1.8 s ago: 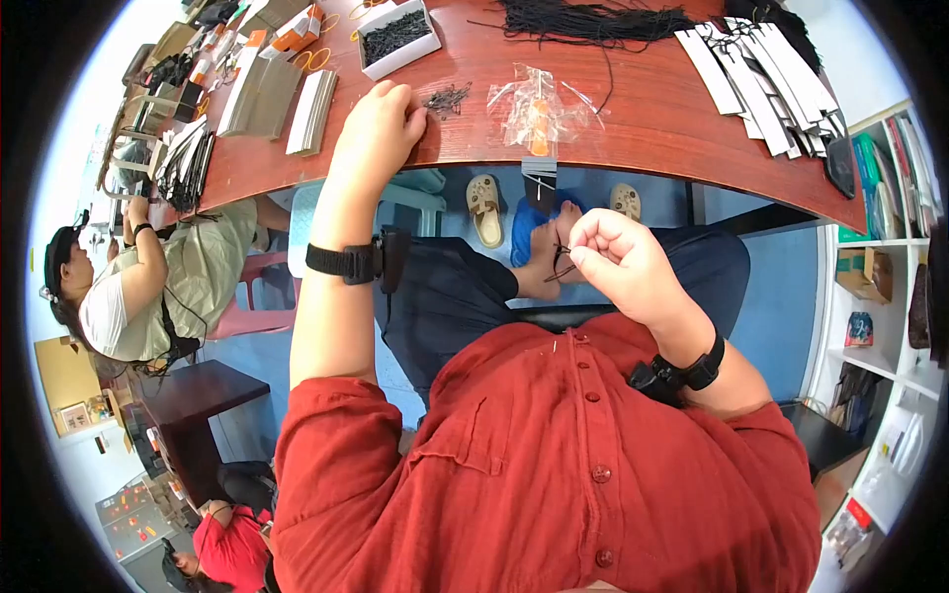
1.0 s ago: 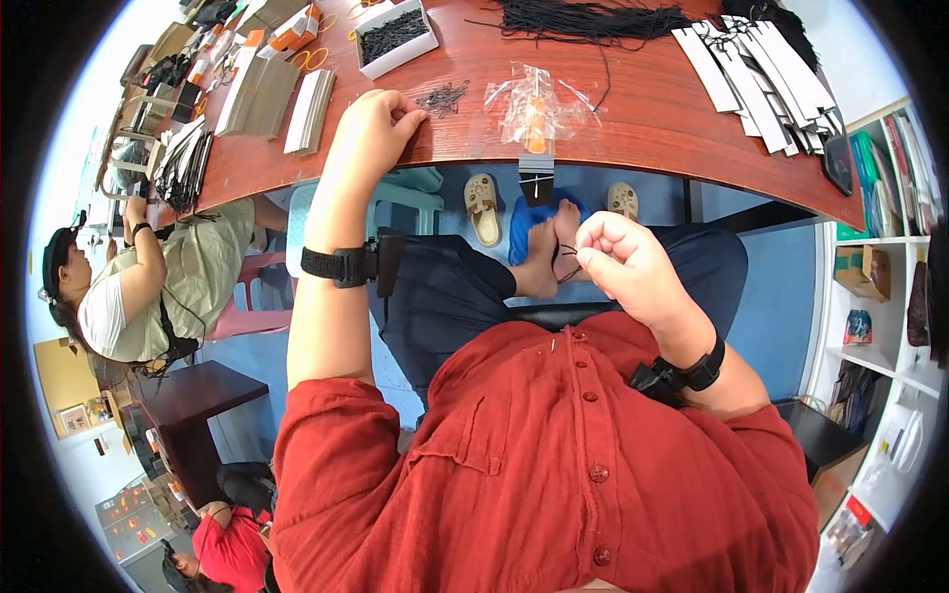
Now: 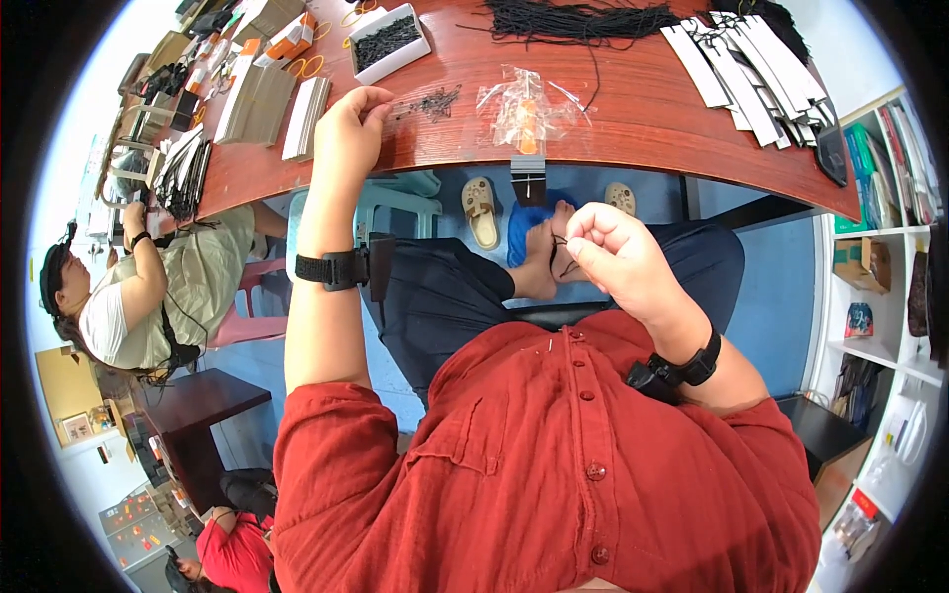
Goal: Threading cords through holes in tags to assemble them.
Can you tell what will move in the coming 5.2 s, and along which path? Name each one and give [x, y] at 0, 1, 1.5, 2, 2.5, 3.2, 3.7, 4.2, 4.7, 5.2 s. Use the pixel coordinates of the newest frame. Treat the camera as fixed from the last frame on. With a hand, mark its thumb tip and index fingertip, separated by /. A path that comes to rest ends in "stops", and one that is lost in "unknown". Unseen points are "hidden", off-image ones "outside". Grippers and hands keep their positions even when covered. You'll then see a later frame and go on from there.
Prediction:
small black safety pin: [396, 101] [551, 206] [555, 204] [556, 206] [558, 211] hidden hidden hidden [539, 212] hidden
left hand: [386, 106]/[383, 100] [538, 215]/[532, 206] [543, 218]/[536, 211] [544, 215]/[536, 212] [549, 226]/[542, 212] [543, 226]/[545, 230] [537, 214]/[543, 219] [538, 211]/[541, 205] [538, 223]/[537, 219] [557, 268]/[553, 271]
right hand: [568, 248]/[570, 246] [568, 208]/[570, 214] [575, 206]/[572, 212] [569, 212]/[571, 214] [565, 211]/[563, 213] [556, 235]/[559, 234] [553, 238]/[557, 238] [552, 233]/[558, 235] [549, 226]/[548, 230] [555, 243]/[559, 239]

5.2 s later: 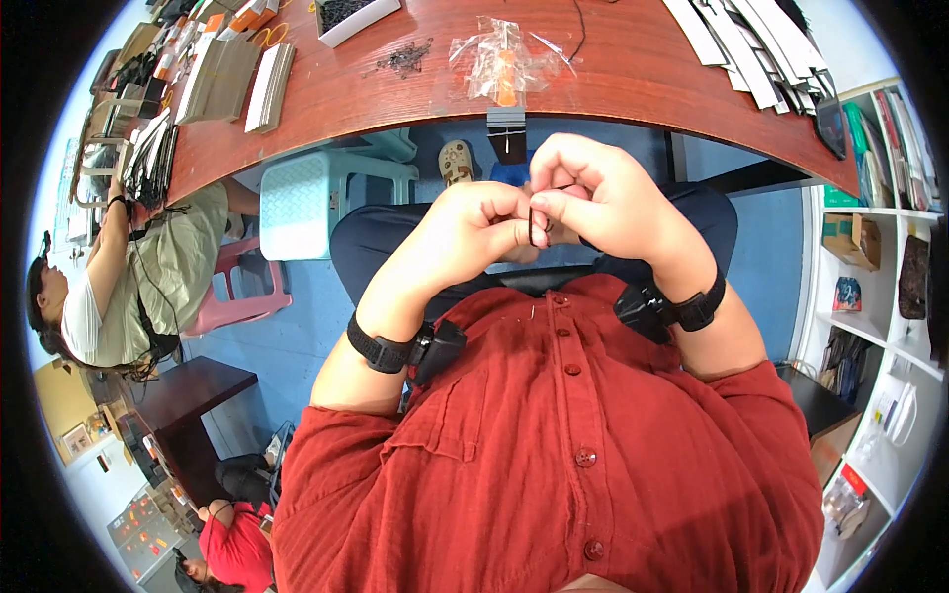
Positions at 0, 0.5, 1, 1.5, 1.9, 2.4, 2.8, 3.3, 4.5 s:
black cord: [531, 222] [524, 233] [532, 222] [539, 215] [549, 204] [536, 212] [533, 224] [540, 234] [518, 216]
left hand: [543, 230]/[538, 233] [531, 229]/[532, 235] [530, 226]/[521, 220] [526, 224]/[519, 219] [528, 211]/[512, 209] [521, 203]/[519, 197] [518, 209]/[529, 198] [526, 216]/[521, 209] [486, 190]/[495, 177]
right hand: [540, 203]/[545, 199] [540, 232]/[537, 224] [545, 228]/[549, 225] [544, 227]/[547, 214] [537, 220]/[544, 211] [541, 208]/[548, 202] [540, 215]/[537, 207] [546, 202]/[542, 198] [522, 219]/[533, 224]

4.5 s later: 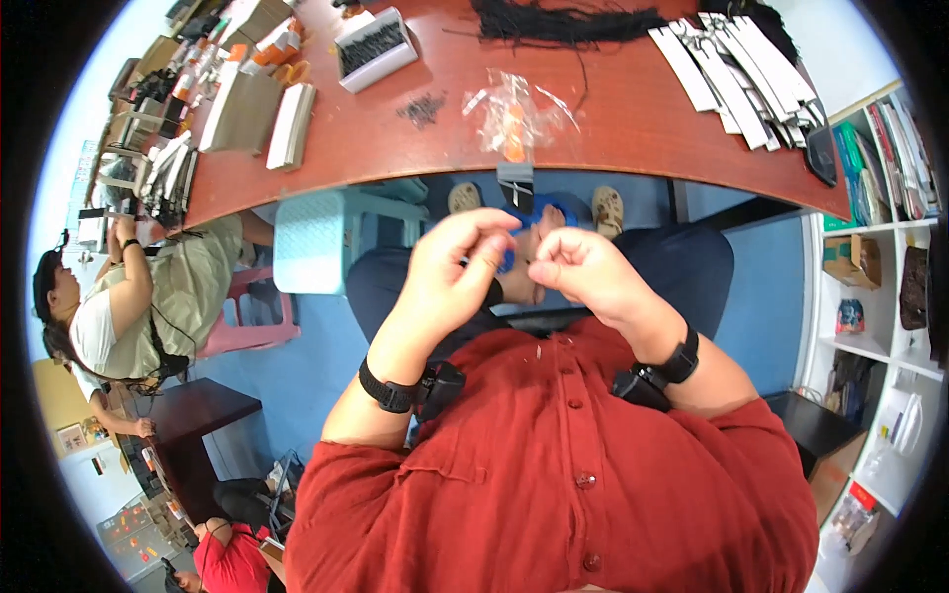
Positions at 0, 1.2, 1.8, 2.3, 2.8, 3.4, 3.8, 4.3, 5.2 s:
black cord: [528, 264] hidden hidden [563, 259] [534, 237] [534, 229] [535, 224] [541, 240] [541, 241]
beige paper tag: hidden [271, 116] [520, 204] [521, 198] [521, 198] [521, 198] [521, 198] [521, 198] [519, 207]
left hand: [498, 239]/[507, 227] [305, 132]/[293, 122] [520, 215]/[522, 220] [539, 266]/[560, 250] [499, 239]/[500, 236] [519, 245]/[521, 228] [502, 216]/[499, 197] [505, 238]/[502, 186] [510, 218]/[502, 199]
right hand: [532, 267]/[541, 271] [541, 282]/[545, 287] [547, 281]/[549, 291] [613, 203]/[603, 236] [616, 216]/[605, 243] [523, 248]/[509, 239] [522, 229]/[513, 247] [542, 221]/[544, 200] [539, 233]/[534, 204]

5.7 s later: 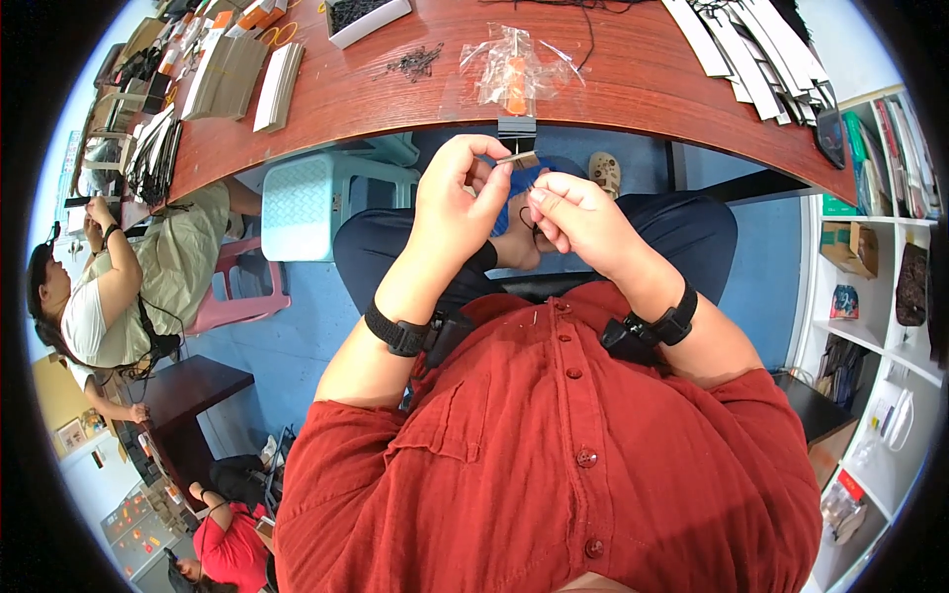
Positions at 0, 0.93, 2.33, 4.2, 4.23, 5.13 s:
beige paper tag: [517, 159] [523, 191] [523, 253] [534, 244] [536, 243] [648, 71]
left hand: [505, 174]/[498, 158] [508, 171]/[509, 182] [521, 229]/[540, 193] [522, 207]/[535, 213] [524, 206]/[537, 213] [447, 129]/[449, 105]
right hand: [533, 193]/[535, 218] [533, 198]/[539, 224] [549, 253]/[545, 259] [547, 215]/[550, 216] [547, 216]/[550, 215] [648, 99]/[660, 75]

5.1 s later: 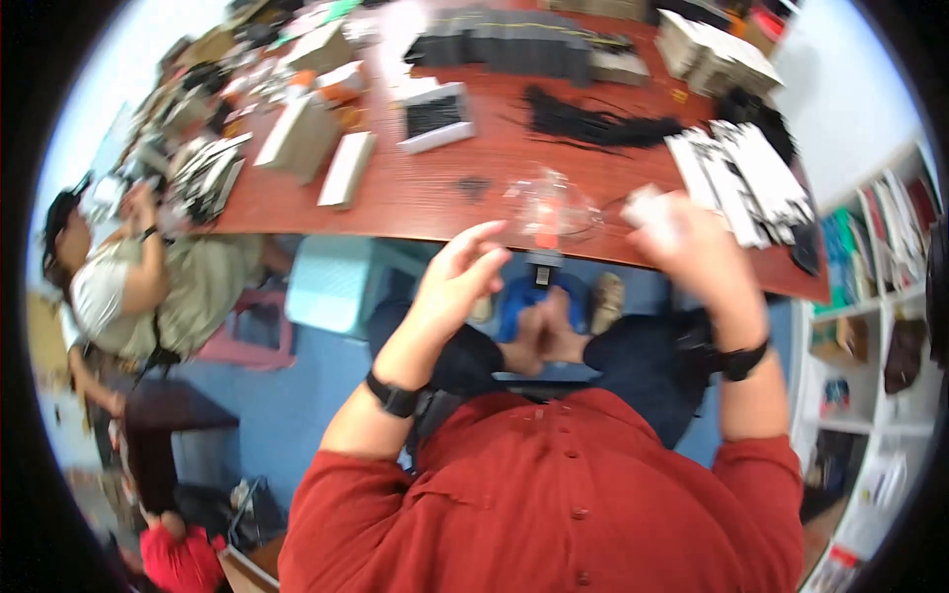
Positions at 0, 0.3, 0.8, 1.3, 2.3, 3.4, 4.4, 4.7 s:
black cord: [609, 184] [609, 184] [609, 184] [609, 184] [613, 171] [545, 281] [561, 298] [549, 305]
beige paper tag: [649, 215] [724, 169] hidden hidden hidden hidden hidden hidden
beige paper tag: [346, 168] [345, 161] [414, 198] [542, 292] [542, 273] stops
left hand: [492, 249]/[494, 227] [356, 181]/[337, 164] [438, 235]/[428, 215] [535, 305]/[532, 311] [508, 302]/[502, 293] [438, 243]/[455, 241] [553, 317]/[558, 310] [548, 312]/[551, 305]
right hand: [647, 238]/[659, 216] [720, 181]/[731, 146] [626, 273]/[622, 255] [549, 293]/[557, 294] [618, 212]/[618, 204] [688, 312]/[684, 316] [563, 310]/[573, 302] [554, 316]/[543, 319]

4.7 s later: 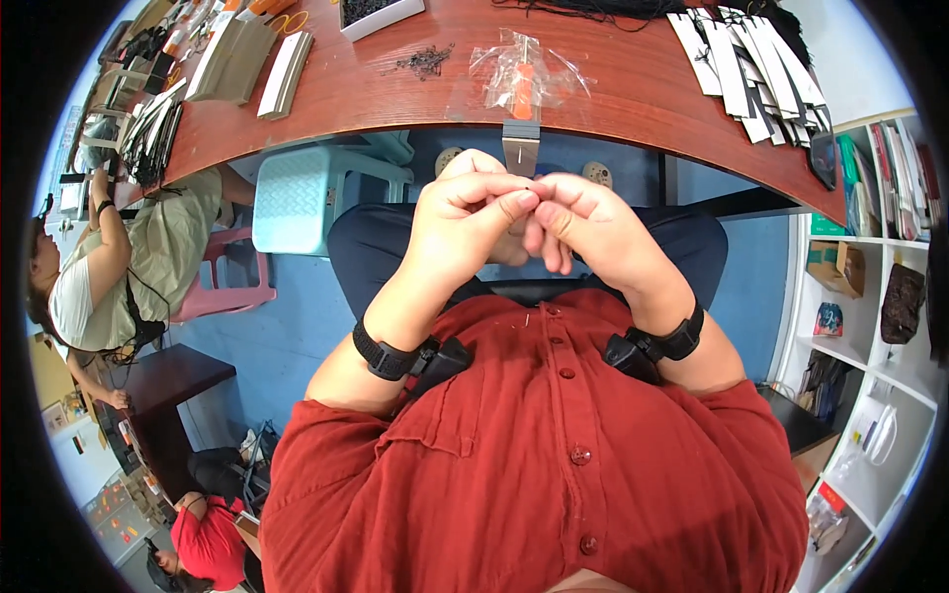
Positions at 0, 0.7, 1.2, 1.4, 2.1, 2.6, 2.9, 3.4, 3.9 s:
black cord: [529, 190] [550, 250] [545, 230] [543, 222] [540, 224] [543, 219] [530, 216] [533, 247] [536, 256]
small black safety pin: hidden hidden hidden hidden hidden [391, 60] [405, 76] [538, 206] [540, 214]
left hand: [529, 199]/[532, 191] [539, 208]/[550, 192] [535, 219]/[535, 214] [497, 189]/[494, 198] [525, 196]/[517, 192] [382, 66]/[372, 68] [393, 87]/[398, 75] [526, 208]/[534, 195] [522, 212]/[534, 203]
right hand: [536, 203]/[523, 209] [541, 212]/[534, 234] [548, 224]/[543, 253] [578, 249]/[574, 269] [547, 203]/[538, 209] [554, 184]/[554, 190] [553, 182]/[552, 183] [551, 199]/[544, 212] [552, 207]/[546, 221]

